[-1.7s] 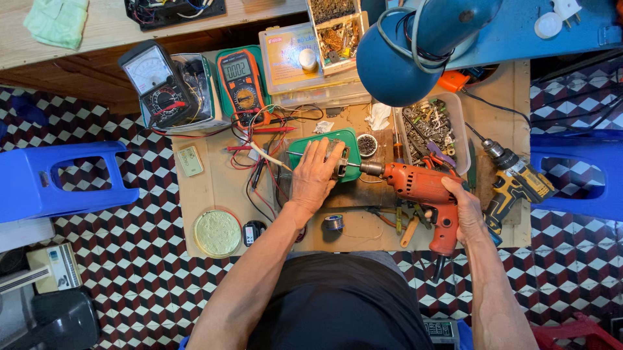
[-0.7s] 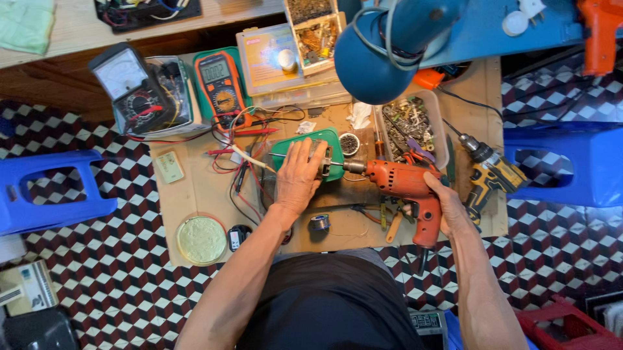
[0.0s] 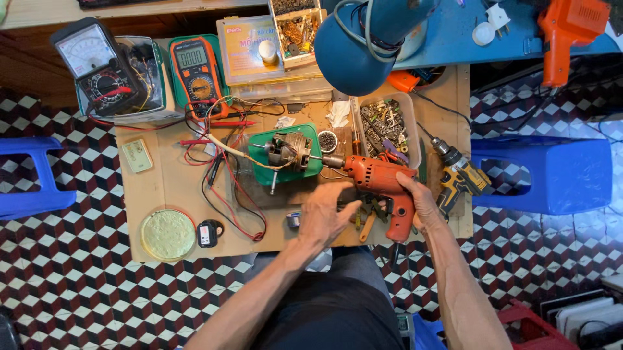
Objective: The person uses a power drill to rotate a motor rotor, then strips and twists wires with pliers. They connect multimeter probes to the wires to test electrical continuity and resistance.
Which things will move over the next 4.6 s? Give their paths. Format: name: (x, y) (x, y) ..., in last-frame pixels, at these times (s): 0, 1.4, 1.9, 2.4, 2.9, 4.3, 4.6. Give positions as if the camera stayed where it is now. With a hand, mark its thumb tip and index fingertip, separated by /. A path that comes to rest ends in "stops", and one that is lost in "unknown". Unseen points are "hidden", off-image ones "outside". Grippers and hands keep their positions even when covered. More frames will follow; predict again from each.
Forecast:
red corded power drill: (385, 182) (385, 170) (385, 168) (384, 168) (386, 169) (390, 171) (409, 174)
left hand: (356, 204)/(347, 183) (382, 185)/(376, 171) (380, 187)/(377, 172) (374, 187)/(374, 175) (375, 170)/(375, 165) (341, 130)/(352, 132) (376, 135)/(379, 136)
right hand: (401, 174)/(389, 173) (402, 165)/(391, 164) (403, 165)/(392, 164) (402, 165)/(389, 164) (402, 162)/(389, 163) (407, 166)/(394, 166) (435, 176)/(415, 173)

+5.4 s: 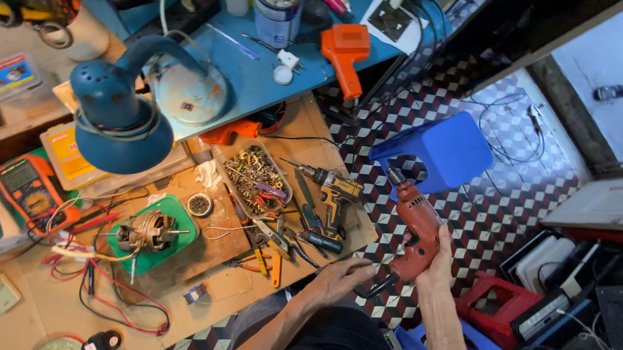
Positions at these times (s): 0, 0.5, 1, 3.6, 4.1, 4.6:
red corded power drill: (421, 224) (487, 241) (486, 218) hidden (437, 169) (437, 169)
left hand: (372, 270)/(369, 266) (419, 326)/(424, 280) (394, 291)/(378, 270) unknown
right hand: (445, 227)/(430, 222) (509, 248)/(498, 246) (505, 224)/(489, 217) (214, 209)/(216, 192) (203, 154)/(204, 136) (187, 206)/(200, 202)

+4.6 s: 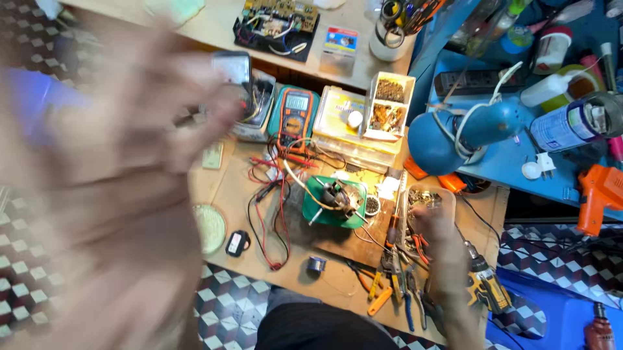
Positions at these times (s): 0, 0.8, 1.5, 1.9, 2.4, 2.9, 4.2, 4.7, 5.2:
wire bundle with cream sleeve: (295, 178) (295, 178) (291, 173) (328, 209) (315, 233) (317, 236) (326, 255) (341, 253) (345, 254)
right hand: (441, 217)/(426, 214) (339, 216)/(350, 180) (352, 207)/(363, 186) (359, 197)/(349, 195) (384, 224)/(374, 219) (387, 225)/(382, 218) (400, 229)/(384, 222) (414, 272)/(408, 274) (380, 278)/(386, 274)

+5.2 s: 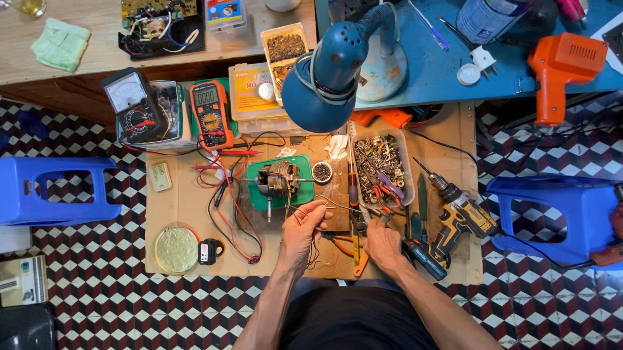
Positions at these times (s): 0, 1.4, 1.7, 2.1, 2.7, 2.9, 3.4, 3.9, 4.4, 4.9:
wire bundle with cream sleeve: (302, 233) (295, 231) (294, 230) (293, 228) stops
yellow-handled wire stripper pliers: (370, 220) (361, 188) (360, 188) (364, 187) (365, 184) (364, 184) (363, 185) (362, 187) (366, 188) (366, 181)
left hand: (320, 209)/(324, 204) (340, 176)/(342, 176) (343, 177)/(343, 179) (347, 178)/(349, 179) (348, 175)/(351, 179) (346, 174)/(349, 177) (346, 176)/(348, 177) (345, 177)/(346, 177) (347, 181)/(347, 182) (328, 186)/(336, 189)
right hand: (369, 236)/(375, 230) (361, 199)/(364, 184) (359, 195)/(362, 178) (363, 194)/(365, 179) (364, 191)/(367, 178) (362, 190)/(367, 173) (362, 193)/(364, 172) (362, 195)/(363, 176) (362, 192)/(369, 195) (346, 190)/(347, 188)

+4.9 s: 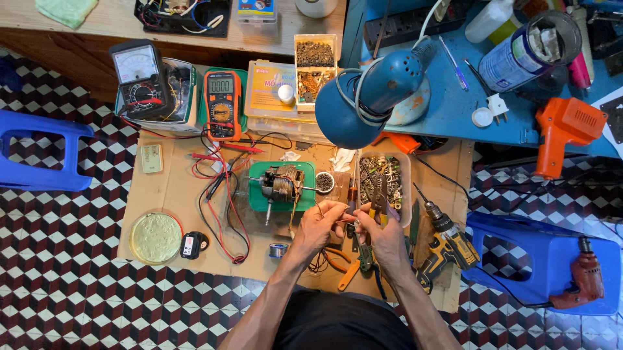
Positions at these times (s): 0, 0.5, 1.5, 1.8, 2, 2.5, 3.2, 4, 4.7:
wire bundle with cream sleeve: (296, 239) (293, 253) (324, 237) (319, 240) (323, 240) (338, 251) (351, 234) (306, 203) (348, 217)
yellow-handled wire stripper pliers: (379, 207) (367, 207) (370, 233) (374, 243) (374, 243) (374, 243) (374, 243) hidden hidden
left hand: (340, 206)/(346, 210) (348, 230)/(350, 204) (320, 204)/(334, 193) (357, 215)/(356, 195) (341, 243)/(333, 219) (319, 219)/(324, 211) (286, 184)/(283, 172) (277, 180)/(277, 172) (279, 192)/(282, 195)
right hand: (360, 214)/(360, 211) (349, 220)/(353, 214) (366, 241)/(372, 243) (353, 260)/(354, 243) (374, 240)/(364, 240) (412, 246)/(399, 245) (401, 258)/(394, 254) (298, 191)/(297, 176) (295, 202)/(294, 198)

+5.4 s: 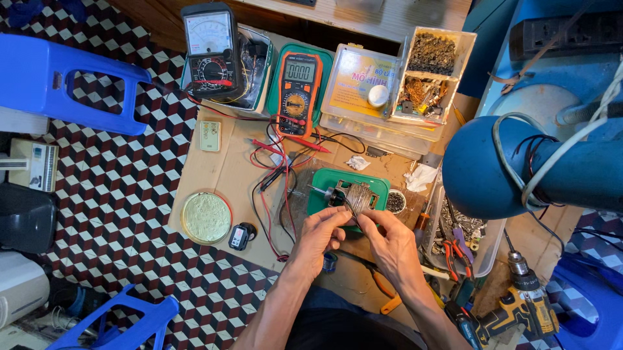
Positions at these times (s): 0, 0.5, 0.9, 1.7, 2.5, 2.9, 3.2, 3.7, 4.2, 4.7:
wire bundle with cream sleeve: (430, 271) (425, 267) (424, 271) (387, 246) (386, 243) (399, 241) (435, 261) (409, 274) (401, 285) (370, 291)
left hand: (345, 215)/(348, 213) (347, 214)/(352, 212) (347, 212)/(352, 209) (349, 208)/(352, 209) (344, 209)/(350, 210) (380, 234)/(387, 230) (380, 224)/(386, 217) (343, 237)/(352, 226) (401, 283)/(402, 263) (397, 300)/(395, 292)
right hand: (363, 220)/(362, 215) (361, 212)/(360, 214) (364, 206)/(356, 216) (363, 206)/(357, 215) (374, 241)/(373, 230) (389, 251)/(392, 231) (439, 267)/(412, 261) (485, 268)/(471, 259) (446, 259)/(430, 252) (425, 258)/(415, 258)

